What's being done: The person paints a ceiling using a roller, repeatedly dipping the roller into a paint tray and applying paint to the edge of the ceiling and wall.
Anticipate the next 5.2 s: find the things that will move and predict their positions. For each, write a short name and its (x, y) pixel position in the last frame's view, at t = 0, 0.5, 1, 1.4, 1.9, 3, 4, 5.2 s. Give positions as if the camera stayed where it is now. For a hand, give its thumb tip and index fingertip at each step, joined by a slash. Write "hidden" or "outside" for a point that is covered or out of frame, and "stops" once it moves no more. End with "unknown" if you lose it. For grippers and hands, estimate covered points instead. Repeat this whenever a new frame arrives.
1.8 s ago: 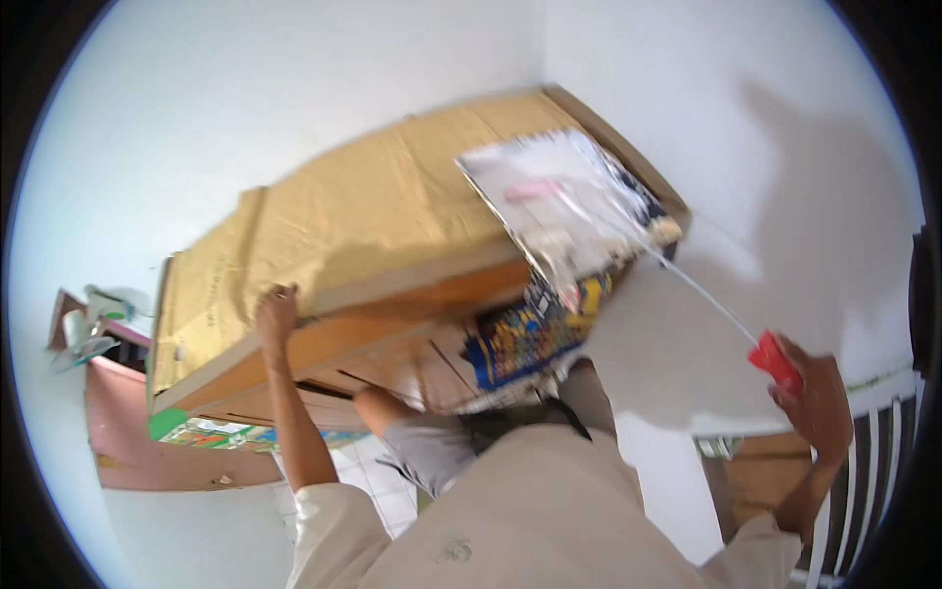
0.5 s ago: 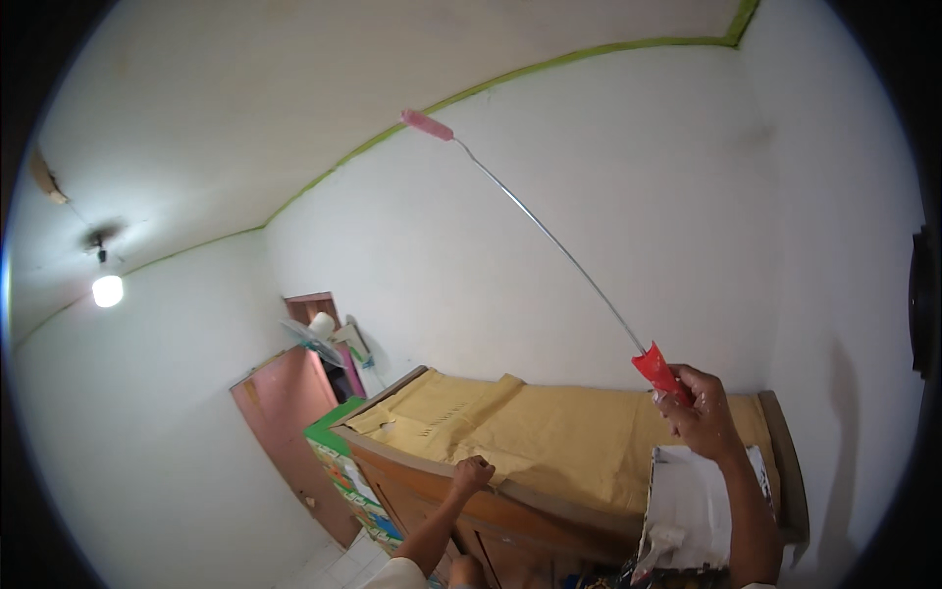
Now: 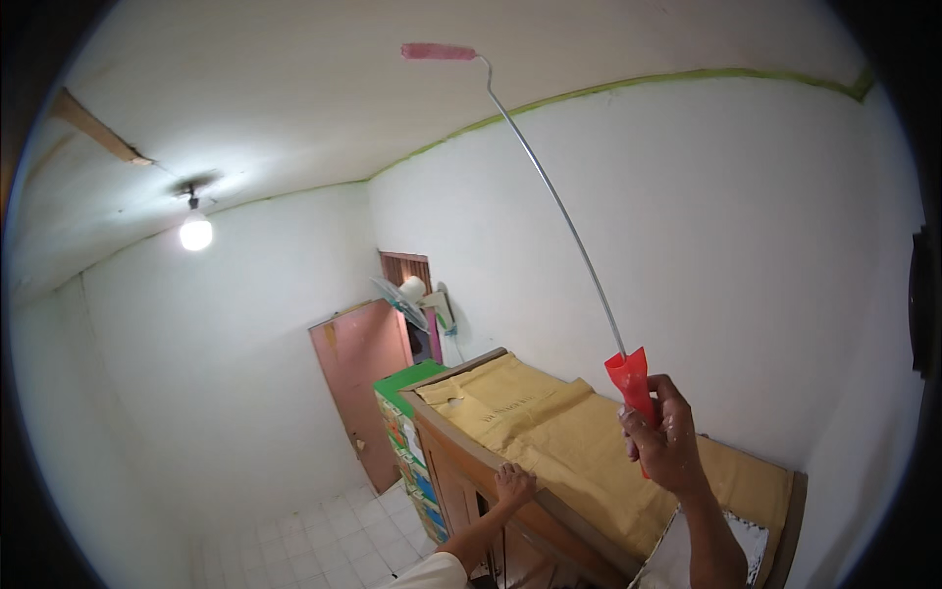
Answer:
long paint roller with red handle and pink sleeve: (571, 225) (477, 241) (464, 225) (475, 220) (507, 210) (409, 198) (402, 198) (465, 187)
right hand: (623, 408)/(628, 397) (520, 419)/(508, 403) (501, 419)/(490, 398) (513, 391)/(500, 385) (566, 373)/(551, 379) (446, 275)/(444, 290) (429, 257)/(426, 269) (492, 231)/(491, 247)

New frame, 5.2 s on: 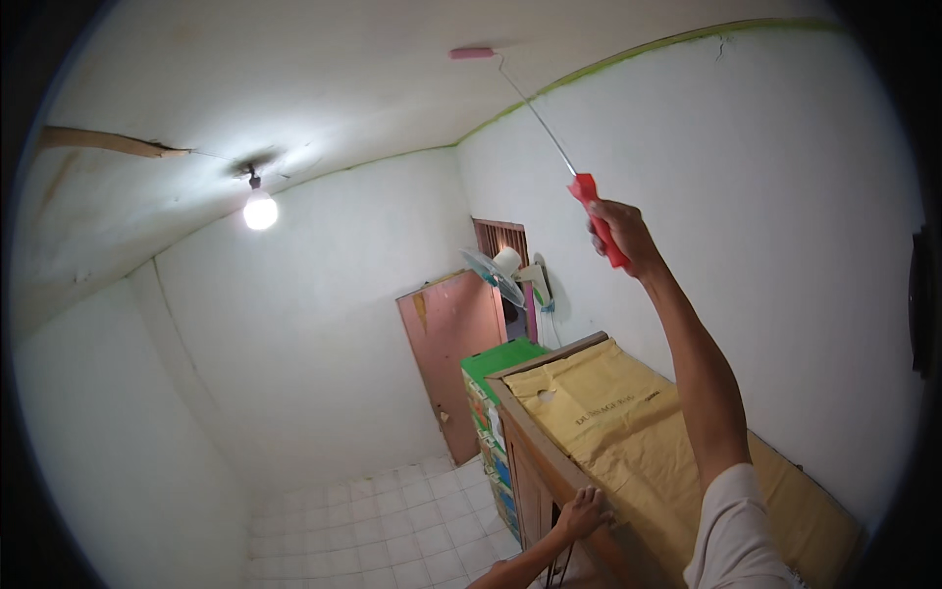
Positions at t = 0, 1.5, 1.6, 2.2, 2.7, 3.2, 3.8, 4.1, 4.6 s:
long paint roller with red handle and pink sleeve: (556, 146) (878, 170) (885, 172) (876, 188) (846, 172) (812, 222) (862, 143) (859, 147) (816, 139)
right hand: (596, 206)/(596, 227) (902, 415)/(871, 387) unknown

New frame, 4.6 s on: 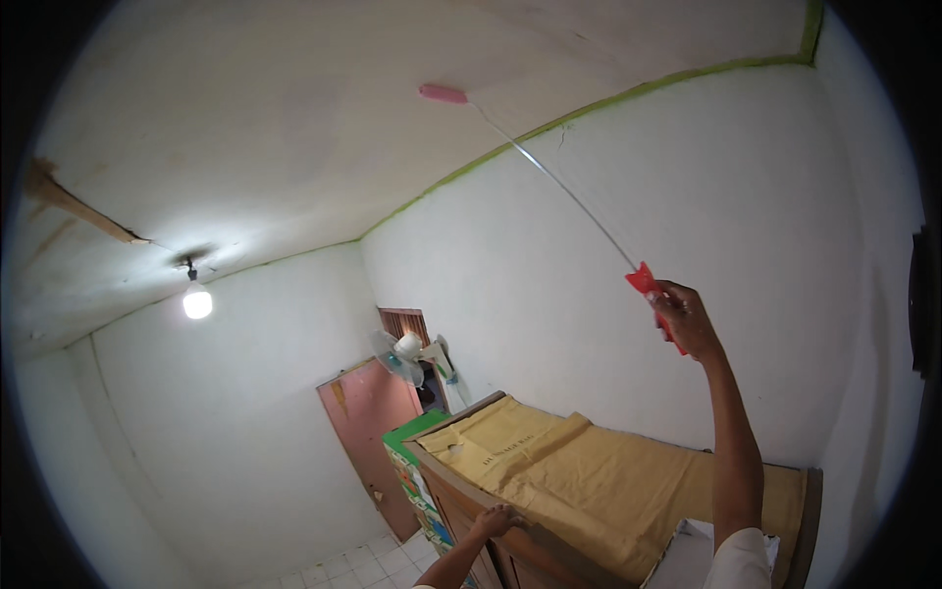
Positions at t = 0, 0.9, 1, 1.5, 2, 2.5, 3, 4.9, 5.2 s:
long paint roller with red handle and pink sleeve: (584, 209) (784, 565) (780, 587) outside outside hidden hidden hidden hidden

